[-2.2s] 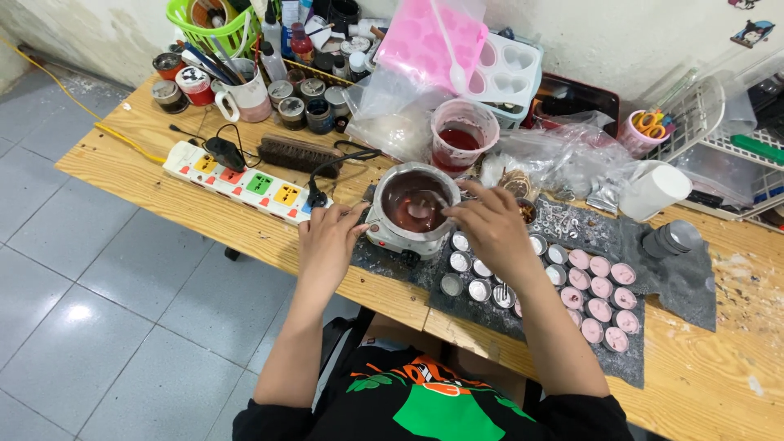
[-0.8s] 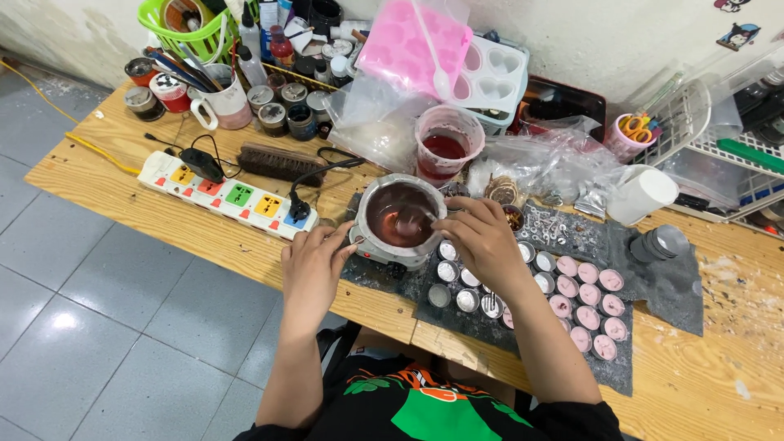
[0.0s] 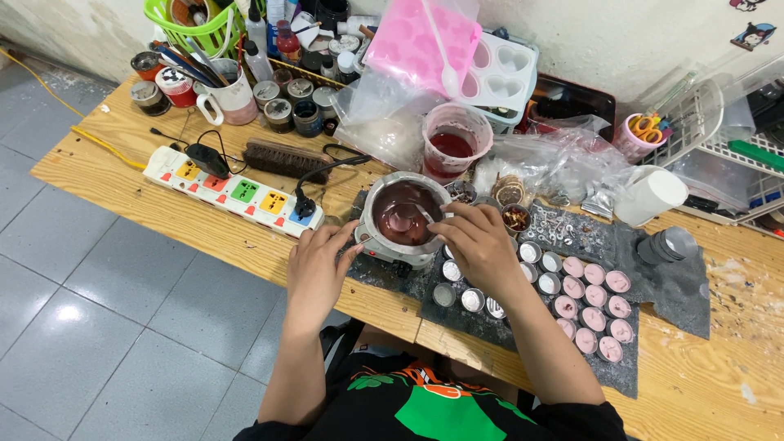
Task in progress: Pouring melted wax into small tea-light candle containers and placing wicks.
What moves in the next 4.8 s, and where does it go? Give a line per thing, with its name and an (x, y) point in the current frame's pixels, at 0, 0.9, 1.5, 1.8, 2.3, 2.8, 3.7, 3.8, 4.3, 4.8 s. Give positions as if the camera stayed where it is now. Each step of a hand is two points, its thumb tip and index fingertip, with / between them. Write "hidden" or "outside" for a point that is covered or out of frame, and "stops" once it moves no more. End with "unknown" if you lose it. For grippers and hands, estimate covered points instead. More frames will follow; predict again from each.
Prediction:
left hand: (361, 250)/(355, 222) (361, 250)/(356, 222) (363, 249)/(357, 222) (363, 250)/(358, 223) (364, 250)/(358, 223) (364, 249)/(360, 223) (362, 251)/(358, 224) (363, 251)/(358, 223) (372, 258)/(363, 230) (377, 261)/(366, 233)
right hand: (438, 236)/(432, 224) (446, 228)/(443, 220) (449, 234)/(446, 227) (442, 248)/(434, 241) (441, 246)/(433, 238) (443, 227)/(443, 219) (437, 242)/(428, 232) (439, 233)/(439, 224) (447, 229)/(448, 224) (437, 217)/(443, 215)

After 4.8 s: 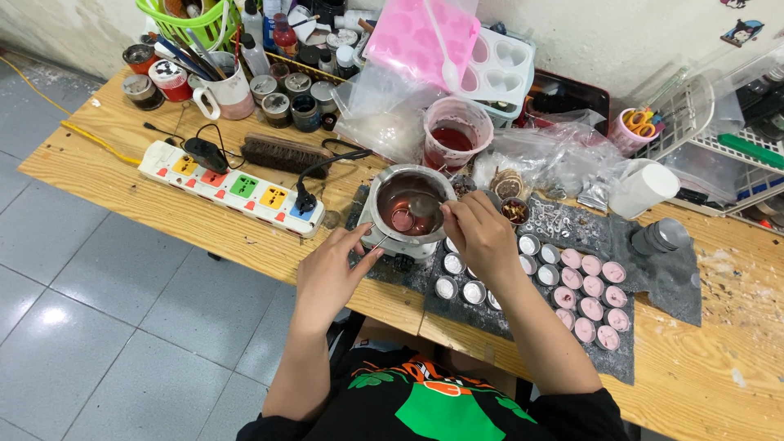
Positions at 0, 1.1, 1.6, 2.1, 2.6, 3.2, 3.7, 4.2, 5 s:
metal spoon: (439, 207) (435, 207) (435, 205) (441, 214) (441, 196) (446, 208) (442, 200) (446, 202) (450, 190)
left hand: (381, 254)/(369, 226) (382, 254)/(370, 226) (381, 254)/(370, 227) (380, 253)/(369, 227) (363, 232)/(359, 205) stops
right hand: (442, 209)/(447, 207) (453, 201)/(452, 201) (461, 202)/(455, 206) (447, 215)/(450, 211) (452, 204)/(452, 199) (476, 185)/(462, 193) (462, 204)/(458, 201) (461, 201)/(459, 201) (493, 174)/(480, 179)

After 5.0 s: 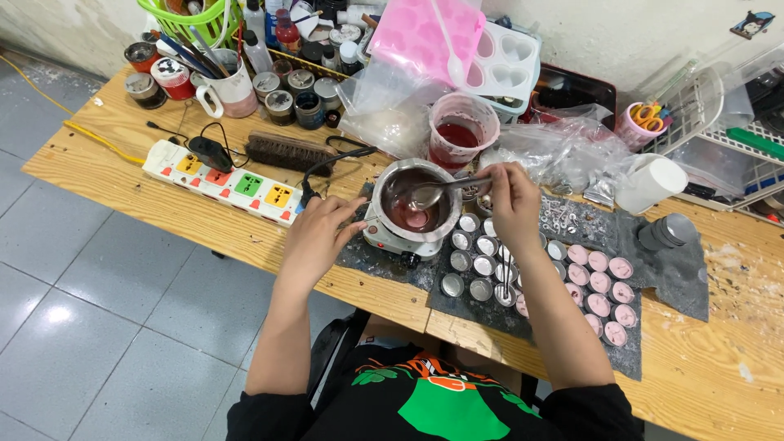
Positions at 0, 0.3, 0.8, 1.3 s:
metal spoon: (452, 186) (458, 187) (447, 204) (450, 194)
right hand: (496, 170)/(482, 176) (481, 192)/(478, 192) (460, 206)/(459, 205) (466, 194)/(461, 194)

